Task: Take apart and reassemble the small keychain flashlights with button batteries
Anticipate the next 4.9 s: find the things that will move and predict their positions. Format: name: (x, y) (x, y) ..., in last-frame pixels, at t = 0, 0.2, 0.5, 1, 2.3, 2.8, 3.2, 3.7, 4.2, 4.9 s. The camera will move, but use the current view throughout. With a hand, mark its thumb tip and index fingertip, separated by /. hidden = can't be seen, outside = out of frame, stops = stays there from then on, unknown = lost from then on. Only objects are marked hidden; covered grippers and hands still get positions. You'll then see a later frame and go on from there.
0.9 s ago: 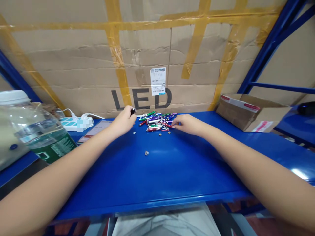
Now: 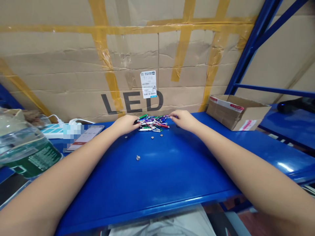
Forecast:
black mini flashlight body: (136, 122) (135, 119) (139, 128) (139, 131) (140, 129) (145, 129) (149, 134) (148, 134) (144, 128) (146, 134)
left hand: (142, 123)/(137, 125) (141, 121)/(138, 123) (144, 131)/(141, 131) (143, 129)/(142, 130) (145, 129)/(147, 127) (146, 130)/(146, 129) (149, 135)/(152, 136) (153, 135)/(152, 135) (151, 131)/(150, 130) (155, 137)/(156, 135)
right hand: (171, 117)/(168, 118) (181, 108)/(177, 109) (167, 119)/(164, 119) (157, 129)/(153, 127) (156, 124)/(154, 126) (163, 130)/(163, 133) (162, 135)/(159, 135) (157, 131)/(153, 127) (156, 127)/(156, 123) (154, 132)/(152, 130)

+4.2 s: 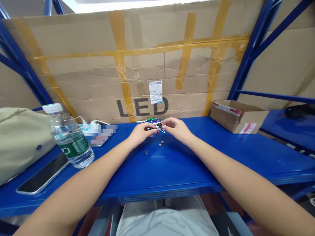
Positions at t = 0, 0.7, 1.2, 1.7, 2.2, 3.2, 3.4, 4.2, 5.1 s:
black mini flashlight body: (152, 128) (154, 133) (152, 132) (153, 132) (155, 133) (134, 119) (133, 118) (138, 122) (152, 132)
silver button battery: (162, 142) (162, 142) (162, 142) (164, 141) (161, 132) hidden hidden hidden hidden
silver button battery: (136, 136) (136, 136) (136, 136) (136, 136) (136, 136) (136, 136) (136, 136) (145, 135) (158, 129)
left hand: (158, 130)/(157, 129) (161, 135)/(162, 134) (156, 133)/(160, 131) (157, 136)/(159, 131) (159, 136)/(162, 133) (137, 120)/(138, 117) (137, 120)/(137, 117) (141, 123)/(142, 121) (156, 134)/(159, 132)
right hand: (162, 127)/(162, 124) (160, 131)/(158, 129) (161, 132)/(158, 131) (164, 140)/(162, 141) (162, 133)/(159, 131) (136, 137)/(136, 136) (137, 137)/(137, 136) (147, 134)/(148, 137) (159, 130)/(159, 132)

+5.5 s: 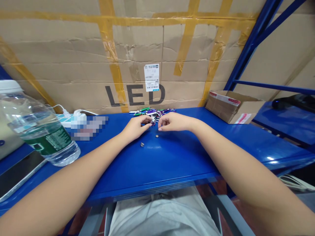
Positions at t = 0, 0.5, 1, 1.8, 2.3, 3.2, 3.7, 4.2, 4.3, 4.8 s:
small silver LED insert: (142, 144) (142, 144) (142, 144) (142, 143) (155, 119) hidden hidden hidden hidden hidden
silver button battery: (157, 136) (157, 135) (154, 122) hidden hidden hidden hidden hidden hidden hidden
left hand: (151, 125)/(153, 122) (151, 126)/(152, 124) (153, 126)/(153, 124) (150, 125)/(151, 122) (153, 124)/(155, 121) (153, 124)/(156, 123) (153, 126)/(153, 129) (153, 123)/(153, 123) (153, 124)/(154, 125) (153, 121)/(154, 129)
right hand: (160, 129)/(159, 129) (158, 136)/(156, 135) (156, 122)/(153, 121) (144, 145)/(142, 144) (158, 118)/(157, 119) (156, 124)/(158, 127) (155, 123)/(156, 127) (154, 121)/(157, 124) (154, 119)/(157, 124) (153, 118)/(156, 126)

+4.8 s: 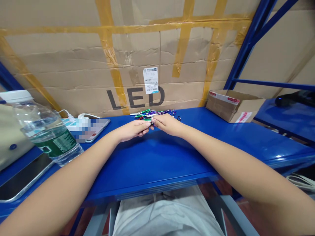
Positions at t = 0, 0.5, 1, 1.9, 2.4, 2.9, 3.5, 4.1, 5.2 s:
left hand: (152, 122)/(153, 130) (151, 124)/(150, 126) (151, 119)/(150, 129) (152, 122)/(151, 129) (152, 118)/(148, 125) unknown
right hand: (152, 120)/(155, 127) (151, 117)/(156, 126) (152, 120)/(154, 125) (152, 120)/(152, 127) (153, 119)/(153, 123) (151, 121)/(152, 124) (149, 120)/(156, 128) (149, 120)/(152, 123) (183, 120)/(180, 120)

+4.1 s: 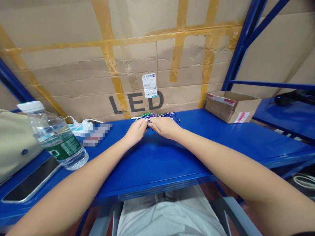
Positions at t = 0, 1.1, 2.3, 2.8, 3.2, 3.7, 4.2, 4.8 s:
black mini flashlight body: (148, 123) (144, 129) (145, 127) (149, 125) (149, 124) (148, 124) (149, 125) (146, 124)
black carabiner end cap: (178, 121) (180, 120) (166, 121) (152, 126) (152, 125) (152, 126) (153, 125) hidden
left hand: (148, 120)/(148, 128) (149, 131)/(147, 131) (149, 126)/(150, 129) (153, 123)/(150, 128) (152, 123)/(150, 127) (150, 123)/(148, 127) (152, 127)/(151, 132) (149, 125)/(150, 125)
right hand: (149, 124)/(152, 127) (182, 122)/(180, 123) (166, 125)/(168, 127) (153, 130)/(154, 130) (154, 127)/(155, 127) (154, 128)/(155, 127) (154, 124)/(156, 129) (156, 126)/(157, 128)

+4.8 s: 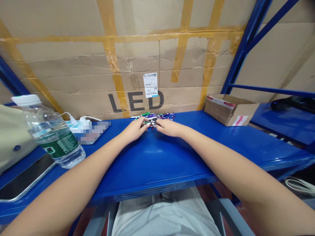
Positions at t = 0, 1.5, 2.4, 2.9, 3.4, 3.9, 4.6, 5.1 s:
purple mini flashlight body: hidden (171, 121) (155, 122) (157, 123) (156, 125) (153, 123) (154, 121) (155, 120)
purple carabiner end cap: hidden (179, 120) (167, 126) (162, 122) (161, 124) (159, 125) (159, 121) (159, 120)
left hand: (149, 125)/(149, 125) (168, 122)/(173, 122) (155, 124)/(154, 125) (157, 126)/(158, 124) (158, 127)/(159, 125) (154, 123)/(155, 124) (155, 121)/(153, 124) (156, 120)/(154, 122)
right hand: (156, 125)/(157, 128) (177, 122)/(180, 124) (169, 129)/(170, 131) (163, 126)/(163, 126) (164, 127)/(164, 129) (158, 124)/(162, 129) (160, 120)/(162, 124) (159, 118)/(160, 123)

